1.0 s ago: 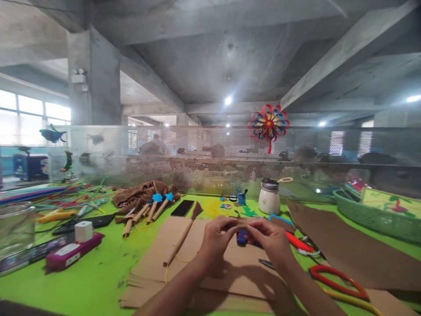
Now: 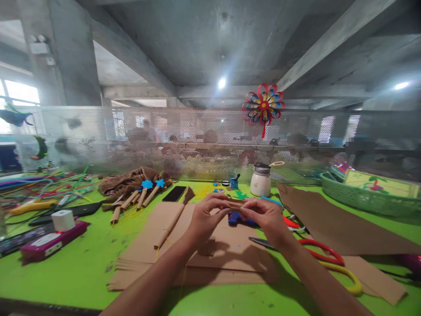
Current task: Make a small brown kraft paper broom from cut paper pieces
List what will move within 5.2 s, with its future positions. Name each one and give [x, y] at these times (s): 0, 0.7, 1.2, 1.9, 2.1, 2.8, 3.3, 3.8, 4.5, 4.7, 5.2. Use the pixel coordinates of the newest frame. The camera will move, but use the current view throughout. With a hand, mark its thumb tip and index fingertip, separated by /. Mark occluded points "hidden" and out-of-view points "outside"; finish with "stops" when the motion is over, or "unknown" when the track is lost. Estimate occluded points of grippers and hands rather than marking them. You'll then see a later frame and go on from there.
pleated brown kraft paper piece: [235, 205] [237, 207] [234, 206] [237, 209] [234, 209] [234, 211] [236, 211] [238, 213] [237, 216] stops
left hand: [230, 211]/[230, 209] [231, 212]/[233, 207] [230, 212]/[232, 206] [231, 215]/[236, 210] [229, 214]/[235, 209] [232, 213]/[230, 213] [234, 215]/[233, 204] [234, 221]/[237, 222] [239, 221]/[238, 228] stops
right hand: [243, 211]/[244, 213] [244, 207]/[244, 202] [242, 209]/[240, 204] [243, 209]/[240, 204] [239, 214]/[237, 203] [241, 212]/[240, 209] [241, 213]/[243, 210] [244, 207]/[245, 197] [237, 216]/[241, 194] [238, 215]/[241, 196] [243, 210]/[244, 199]

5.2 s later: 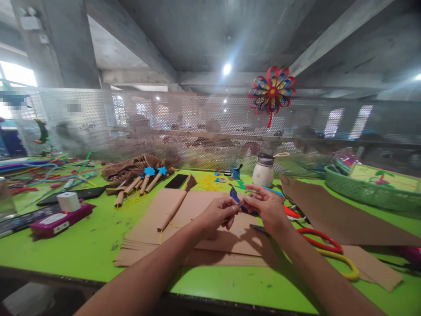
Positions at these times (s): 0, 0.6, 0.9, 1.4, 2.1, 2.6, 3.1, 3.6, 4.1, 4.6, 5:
pleated brown kraft paper piece: [241, 205] [237, 199] [243, 200] [249, 196] [248, 196] [246, 198] [243, 201] [244, 195] stops
left hand: [242, 208]/[239, 213] [235, 205]/[234, 210] [238, 207]/[240, 212] [238, 206]/[238, 209] [236, 207]/[238, 211] [235, 206]/[234, 211] [233, 207]/[232, 213] [235, 207]/[235, 213] [234, 207]/[233, 210] [237, 210]/[236, 214] [229, 203]/[230, 209]
right hand: [245, 197]/[246, 187] [257, 188]/[258, 188] [238, 202]/[238, 206] [244, 200]/[243, 201] [242, 201]/[240, 203] [239, 204]/[237, 203] [234, 207]/[234, 207] [237, 201]/[236, 208] [238, 205]/[235, 210] [236, 208]/[235, 213] [237, 210]/[236, 200]

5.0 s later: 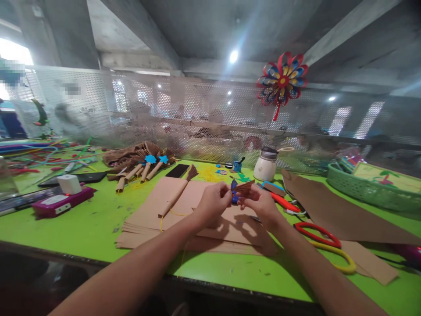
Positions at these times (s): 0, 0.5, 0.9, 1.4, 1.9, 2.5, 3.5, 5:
pleated brown kraft paper piece: [243, 189] [242, 188] [243, 194] [243, 198] [236, 186] [240, 191] [239, 200] hidden
pleated brown kraft paper piece: [214, 224] [214, 224] [214, 224] [214, 224] [214, 224] [214, 224] [207, 226] [225, 202]
left hand: [231, 194]/[231, 200] [227, 194]/[226, 198] [221, 185]/[225, 193] [238, 202]/[238, 207] [234, 195]/[236, 197] [239, 201]/[239, 204] [214, 222]/[211, 219] [230, 193]/[227, 196]
right hand: [238, 200]/[237, 191] [249, 185]/[246, 187] [248, 188]/[247, 192] [245, 191]/[243, 196] [246, 187]/[240, 197] [242, 193]/[238, 198] [238, 200]/[237, 206] [232, 212]/[227, 191]

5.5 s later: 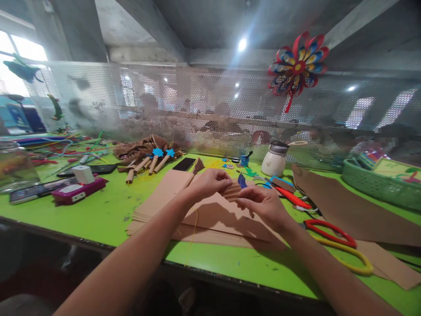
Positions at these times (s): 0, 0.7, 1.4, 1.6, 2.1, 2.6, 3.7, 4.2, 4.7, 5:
pleated brown kraft paper piece: [232, 191] [237, 188] [239, 192] [240, 192] [239, 192] [241, 188] stops
left hand: [234, 184]/[232, 187] [239, 185]/[244, 187] [242, 193]/[246, 200] [242, 192]/[247, 196] [243, 192]/[247, 199] [241, 182]/[242, 186] [242, 191]/[242, 190] [239, 191]/[241, 191] [239, 190]/[241, 190] [243, 192]/[243, 189]
right hand: [238, 202]/[239, 199] [242, 193]/[243, 196] [245, 191]/[245, 190] [245, 192]/[244, 190] [242, 192]/[244, 191] [249, 188]/[250, 186] [249, 188]/[250, 185] [247, 187]/[249, 183] [247, 190]/[245, 186] [249, 190]/[247, 188]

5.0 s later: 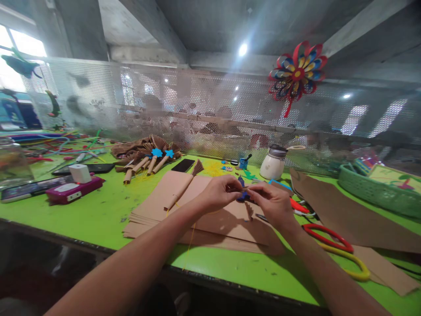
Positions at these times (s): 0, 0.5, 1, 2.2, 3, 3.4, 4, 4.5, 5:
left hand: [243, 195]/[243, 191] [242, 192]/[240, 202] [245, 200]/[243, 207] [249, 201]/[246, 205] [241, 202]/[243, 206] [244, 204]/[244, 195] [239, 193]/[238, 195] [239, 190]/[231, 195] [240, 197]/[240, 203]
right hand: [249, 192]/[247, 191] [248, 193]/[244, 192] [248, 192]/[247, 189] [246, 195]/[244, 191] [244, 200]/[243, 197] [247, 195]/[248, 197] [247, 195]/[246, 194] [247, 193]/[249, 196] [243, 197]/[244, 200]

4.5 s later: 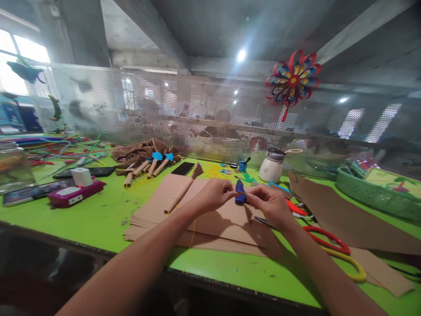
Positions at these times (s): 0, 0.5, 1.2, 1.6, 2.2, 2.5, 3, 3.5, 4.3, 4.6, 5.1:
pleated brown kraft paper piece: [248, 213] [248, 214] [248, 211] [248, 206] [238, 186] [237, 184] [239, 184] [241, 184] [238, 183] stops
pleated brown kraft paper piece: [241, 194] [240, 199] [238, 181] [236, 179] [234, 178] [235, 178] [236, 178] [238, 180] [235, 180] [234, 180] [232, 178]
left hand: [239, 193]/[231, 198] [239, 200]/[239, 206] [226, 173]/[224, 181] [244, 192]/[248, 191] [239, 184]/[242, 191] [240, 187]/[242, 193] [239, 184]/[242, 192] [232, 182]/[236, 189] [241, 191]/[244, 188] [242, 188]/[245, 189] [240, 187]/[241, 182]
right hand: [247, 196]/[249, 199] [242, 200]/[243, 203] [254, 187]/[254, 191] [250, 189]/[249, 191] [245, 199]/[244, 199] [245, 199]/[244, 200] [247, 198]/[245, 201] [246, 197]/[246, 201] [248, 196]/[245, 197] [246, 198]/[243, 198] [243, 193]/[243, 200]

